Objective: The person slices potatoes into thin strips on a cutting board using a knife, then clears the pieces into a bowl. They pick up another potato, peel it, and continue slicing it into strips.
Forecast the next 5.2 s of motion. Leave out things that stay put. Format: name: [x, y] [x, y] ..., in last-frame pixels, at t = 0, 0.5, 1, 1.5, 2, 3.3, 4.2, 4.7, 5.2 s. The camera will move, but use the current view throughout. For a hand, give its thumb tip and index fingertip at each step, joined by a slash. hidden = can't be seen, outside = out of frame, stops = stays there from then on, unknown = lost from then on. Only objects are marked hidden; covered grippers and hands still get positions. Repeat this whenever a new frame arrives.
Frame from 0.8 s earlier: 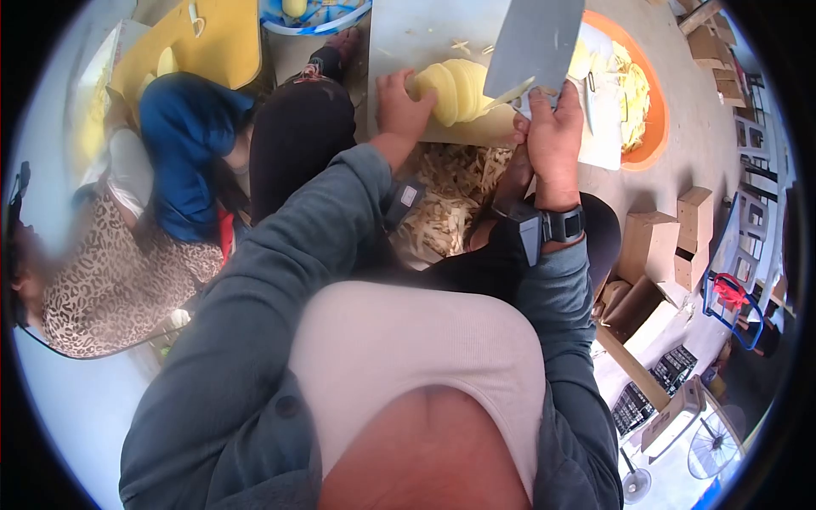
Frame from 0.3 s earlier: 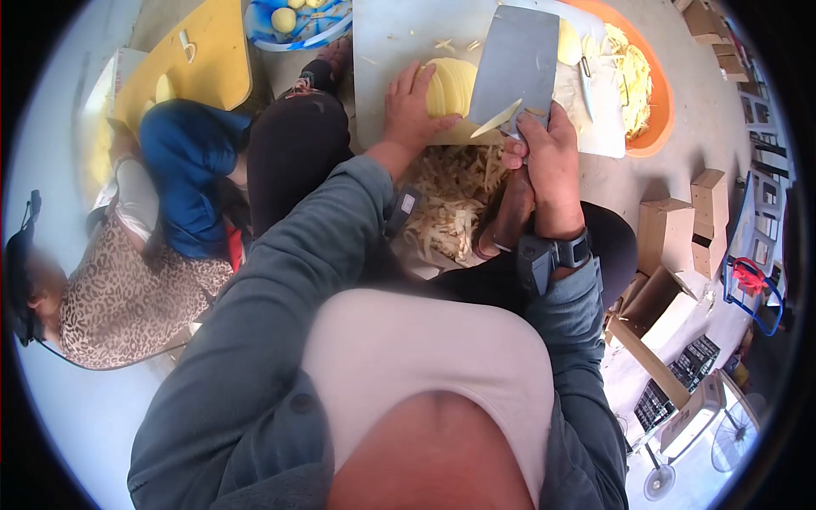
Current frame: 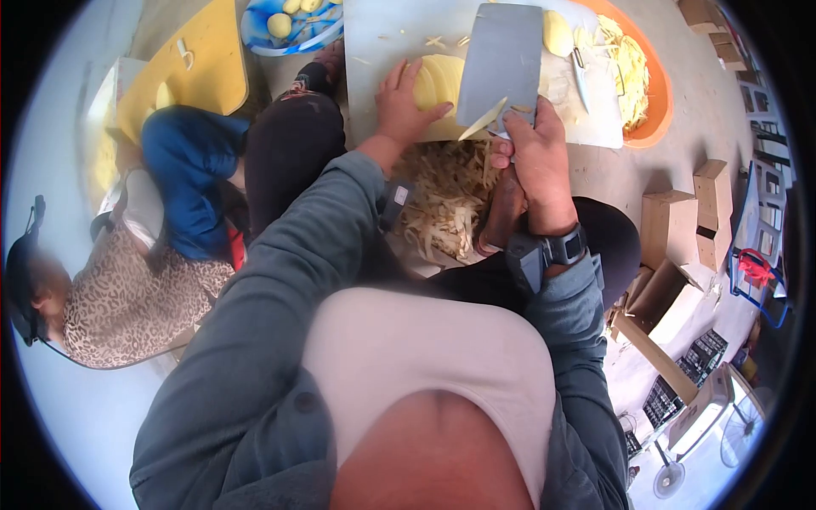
steel cleaver: [501, 69] [506, 55] [517, 55] [581, 72] [501, 63] [474, 48] stops
stack of potato slices: [437, 84] [439, 79] [439, 79] [439, 79] [459, 71] [438, 54] [397, 59] stops
thin potato slice: [483, 119] [486, 105] [491, 96] [492, 66] hidden hidden hidden hidden hidden
left hand: [448, 106]/[419, 62] [469, 105]/[463, 88] [482, 109]/[473, 102] [496, 73]/[496, 60] [470, 96]/[459, 50] [455, 83]/[449, 42] [457, 86]/[439, 44] [453, 87]/[434, 44] unknown
right hand: [509, 114]/[509, 102] [507, 105]/[507, 96] [518, 110]/[518, 98] [580, 121]/[584, 106] [519, 130]/[522, 110] [498, 109]/[499, 90] [497, 105]/[502, 94] [497, 94]/[509, 85] [491, 94]/[502, 85]

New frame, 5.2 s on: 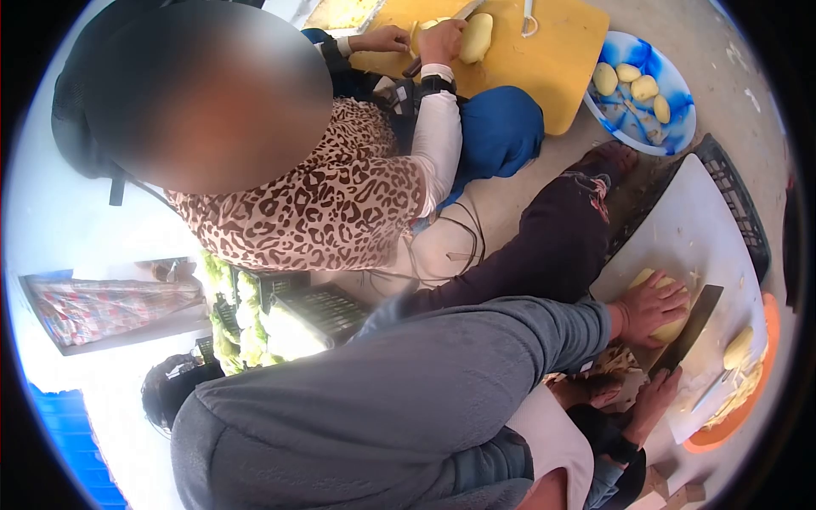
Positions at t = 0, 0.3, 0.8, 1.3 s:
right hand: [665, 369]/[674, 364] [668, 369]/[677, 364] [680, 372]/[688, 363] [681, 371]/[685, 365]

